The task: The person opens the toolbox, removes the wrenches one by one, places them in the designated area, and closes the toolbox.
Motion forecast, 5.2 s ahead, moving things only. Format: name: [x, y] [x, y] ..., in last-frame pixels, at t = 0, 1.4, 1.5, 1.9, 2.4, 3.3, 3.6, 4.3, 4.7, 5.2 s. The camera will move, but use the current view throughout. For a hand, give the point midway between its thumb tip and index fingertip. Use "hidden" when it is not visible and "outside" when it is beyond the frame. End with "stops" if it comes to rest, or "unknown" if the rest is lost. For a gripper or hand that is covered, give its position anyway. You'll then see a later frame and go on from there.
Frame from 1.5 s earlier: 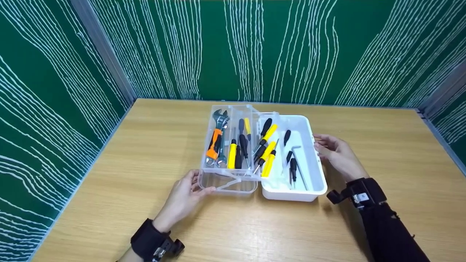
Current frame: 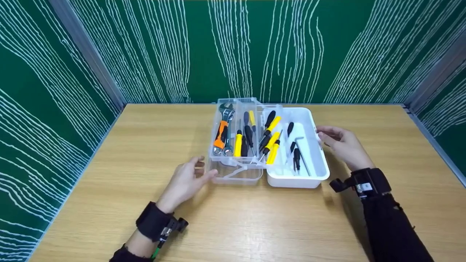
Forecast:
adjustable wrench with orange and black handle: [223, 128] [223, 128] [223, 128] [223, 128] [223, 128] [240, 130] [242, 128] [236, 125] [238, 121] [239, 115]
left hand: [220, 163] [233, 117] [235, 115] [239, 110] [240, 105] [240, 105] [240, 106] [237, 107] [234, 102] [225, 99]
right hand: [327, 128] [314, 129] [313, 131] [306, 134] [301, 137] [297, 140] stops

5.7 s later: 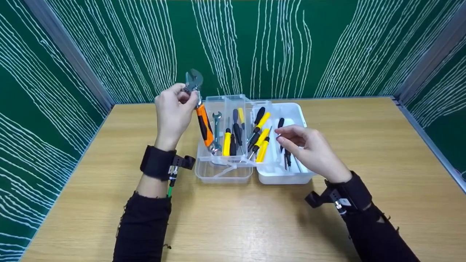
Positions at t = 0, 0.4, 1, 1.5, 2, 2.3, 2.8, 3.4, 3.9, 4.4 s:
adjustable wrench with orange and black handle: [202, 114] [204, 115] [215, 121] [227, 129] [237, 134] [242, 139] [252, 145] [253, 146] [252, 146] [261, 139]
left hand: [204, 91] [205, 93] [216, 99] [229, 107] [241, 113] [247, 116] [256, 121] [257, 122] stops
right hand: [285, 136] [284, 137] [277, 142] [269, 151] [259, 160] [259, 162] [257, 164] [259, 163] [260, 161] [266, 155]

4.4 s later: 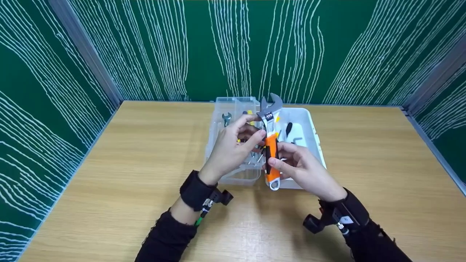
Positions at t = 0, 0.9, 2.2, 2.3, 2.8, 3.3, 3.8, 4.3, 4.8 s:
adjustable wrench with orange and black handle: [272, 142] [291, 131] [327, 131] [329, 131] [335, 135] [338, 140] [337, 145] [332, 149] [330, 149]
left hand: [273, 124] [263, 123] [260, 125] [260, 125] [258, 124] [257, 123] [257, 122] [255, 121] [252, 118]
right hand: [276, 158] [295, 145] [331, 142] [333, 141] [339, 144] [343, 149] [343, 154] stops

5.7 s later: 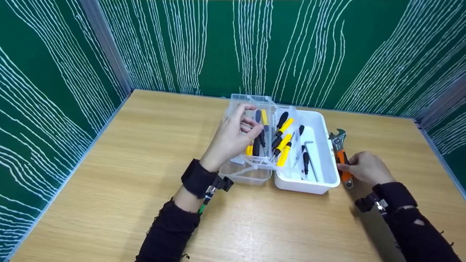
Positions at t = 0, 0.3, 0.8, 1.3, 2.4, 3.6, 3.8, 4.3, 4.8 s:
left hand: [269, 117] [267, 117] [268, 118] [269, 119] [267, 121] [280, 131] [284, 134] [298, 147] [291, 141]
right hand: [352, 168] [352, 169] [355, 168] [354, 169] [365, 152] [329, 144] [323, 146] [306, 150] [293, 159]

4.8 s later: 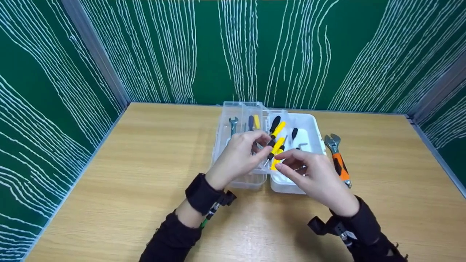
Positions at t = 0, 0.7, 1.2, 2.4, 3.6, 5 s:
left hand: [281, 145] [257, 122] [250, 118] [246, 118] stops
right hand: [285, 162] [277, 171] [276, 172] [277, 174] [275, 177] [276, 173]

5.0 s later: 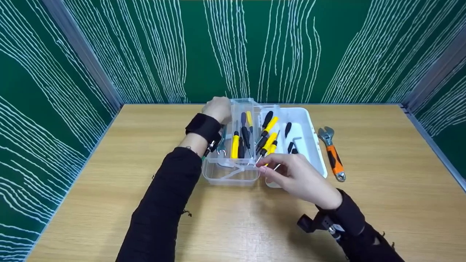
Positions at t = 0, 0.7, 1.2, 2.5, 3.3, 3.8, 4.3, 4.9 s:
silver open-end wrench: [224, 135] [221, 132] [221, 127] [237, 117] [245, 130] [253, 138] [259, 138] [265, 138]
left hand: [237, 114] [235, 118] [235, 111] [248, 94] [252, 107] [258, 115] [262, 116] [267, 116]
right hand: [267, 168] [267, 169] [268, 167] [270, 160] [274, 155] [273, 155] [271, 155] [276, 151]

